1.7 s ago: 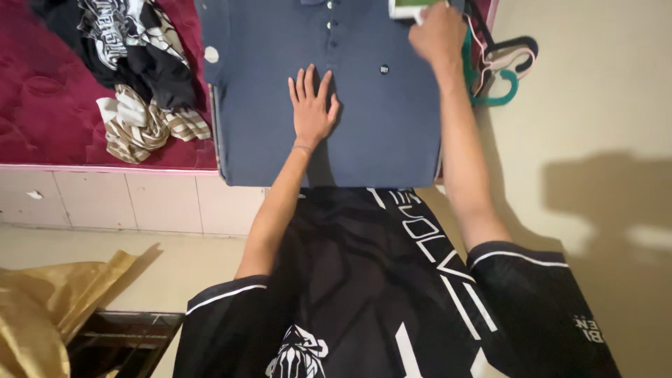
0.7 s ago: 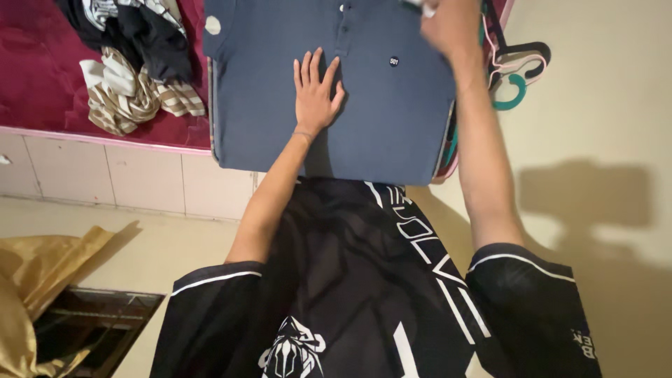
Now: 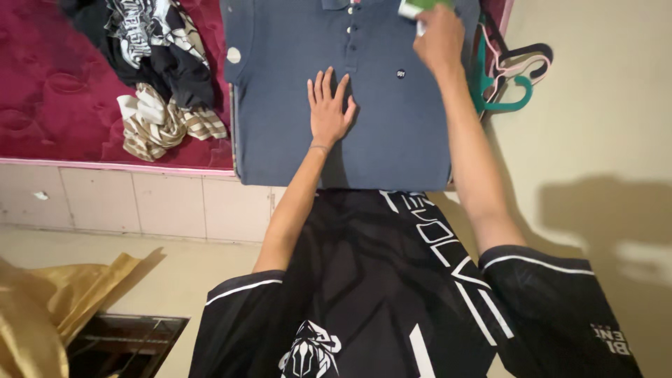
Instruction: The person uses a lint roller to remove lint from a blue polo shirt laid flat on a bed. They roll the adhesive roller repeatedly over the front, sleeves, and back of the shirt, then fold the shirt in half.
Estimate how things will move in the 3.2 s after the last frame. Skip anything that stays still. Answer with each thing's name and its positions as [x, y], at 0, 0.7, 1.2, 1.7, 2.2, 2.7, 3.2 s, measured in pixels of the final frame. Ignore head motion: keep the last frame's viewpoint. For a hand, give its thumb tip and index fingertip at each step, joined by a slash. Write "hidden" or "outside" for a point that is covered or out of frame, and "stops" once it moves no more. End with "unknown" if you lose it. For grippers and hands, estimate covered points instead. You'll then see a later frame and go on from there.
green and white lint roller: [422, 8] [412, 30] [403, 73] [414, 25] [404, 91] [413, 25] [408, 77]
right hand: [422, 31]/[416, 17] [407, 62]/[399, 46] [402, 102]/[393, 90] [407, 67]/[398, 43] [411, 122]/[397, 110] [412, 76]/[398, 67] [420, 114]/[405, 113]

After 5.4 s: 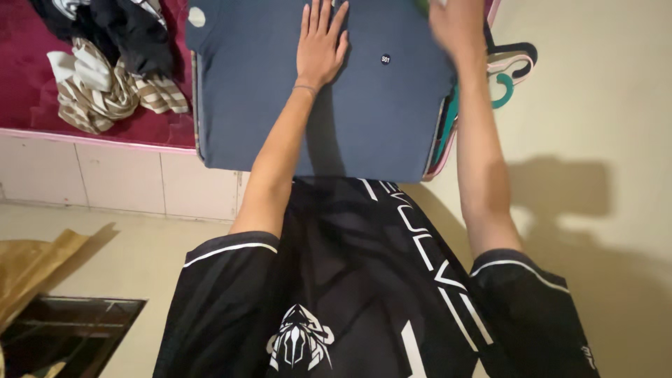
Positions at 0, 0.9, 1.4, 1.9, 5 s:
green and white lint roller: [427, 5] [419, 29] [392, 100] [405, 38] [374, 72]
left hand: [346, 33]/[344, 1] [350, 34]/[341, 5] [322, 67]/[318, 45] [263, 98]/[249, 74] [272, 88]/[264, 61]
right hand: [431, 20]/[423, 18] [412, 51]/[403, 41] [387, 138]/[377, 127] [402, 62]/[396, 51] [379, 94]/[367, 85]

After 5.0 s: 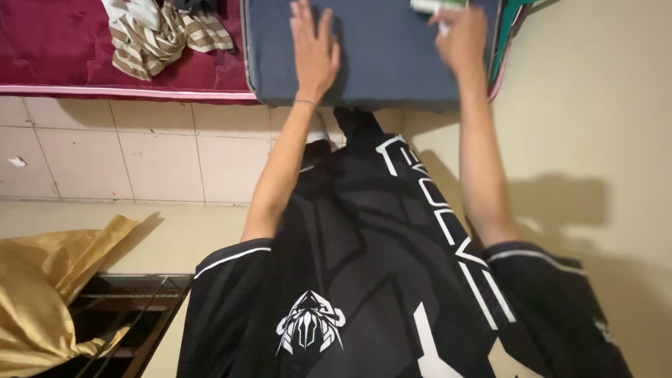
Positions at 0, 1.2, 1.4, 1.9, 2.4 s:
green and white lint roller: [439, 6] [479, 2] [468, 39] [475, 30] hidden
left hand: [331, 38]/[324, 9] [372, 62]/[376, 29] [371, 57]/[374, 24] [371, 55]/[375, 22] [396, 38]/[400, 5]
right hand: [444, 32]/[432, 23] [481, 8]/outside [468, 88]/[455, 74] [476, 80]/[464, 61] unknown

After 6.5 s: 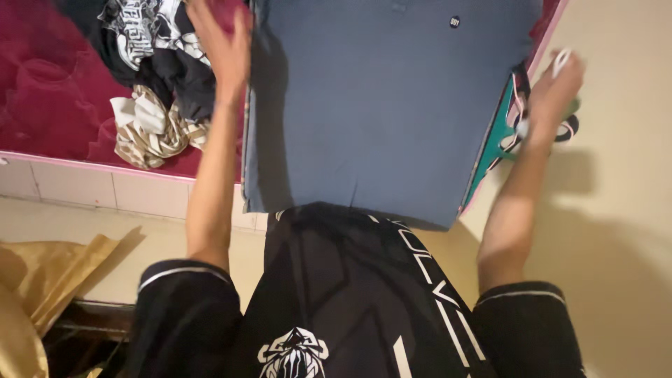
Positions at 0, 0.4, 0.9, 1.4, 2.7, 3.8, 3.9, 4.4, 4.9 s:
green and white lint roller: [546, 105] [478, 244] [438, 254] [436, 248] [364, 132] [381, 141] [374, 178] [367, 206] [400, 83]
blue polo shirt: [376, 100] [371, 119] [359, 146] [351, 173] [323, 244] stops
right hand: [553, 71]/[553, 59] [481, 204]/[479, 204] [461, 216]/[457, 213] [460, 214]/[461, 210] [363, 144]/[352, 128] [389, 169]/[377, 160] [378, 203]/[369, 196] [369, 233]/[357, 223] [402, 115]/[388, 104]

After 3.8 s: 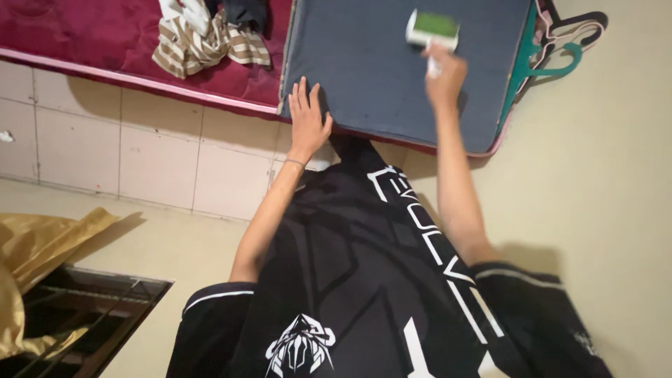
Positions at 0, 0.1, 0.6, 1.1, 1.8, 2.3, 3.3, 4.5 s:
green and white lint roller: [433, 33] [422, 71] [414, 92] outside [440, 24] [438, 30] [451, 3] [458, 9]
left hand: [329, 115]/[316, 85] [335, 116]/[325, 83] [380, 109]/[389, 75] [394, 95]/[401, 68] [407, 71]/[401, 53] stops
right hand: [435, 66]/[426, 53] [422, 100]/[414, 90] [412, 125]/[403, 110] [456, 7]/outside [462, 38]/[444, 28] [459, 32]/[442, 26] [468, 10]/[456, 5] [482, 7]/[463, 4]

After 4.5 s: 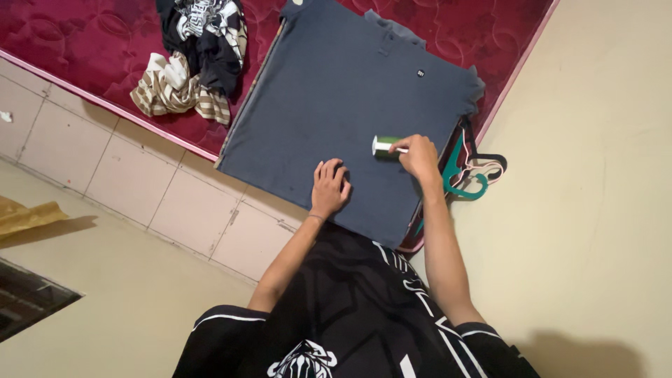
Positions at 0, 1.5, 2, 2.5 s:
green and white lint roller: [387, 148] [433, 161] [449, 111] [420, 190]
left hand: [347, 182]/[345, 168] [365, 187]/[363, 172] [378, 205]/[370, 165] [377, 206]/[371, 160]
right hand: [405, 151]/[392, 145] [432, 183]/[424, 172] [451, 130]/[442, 120] [418, 219]/[409, 206]

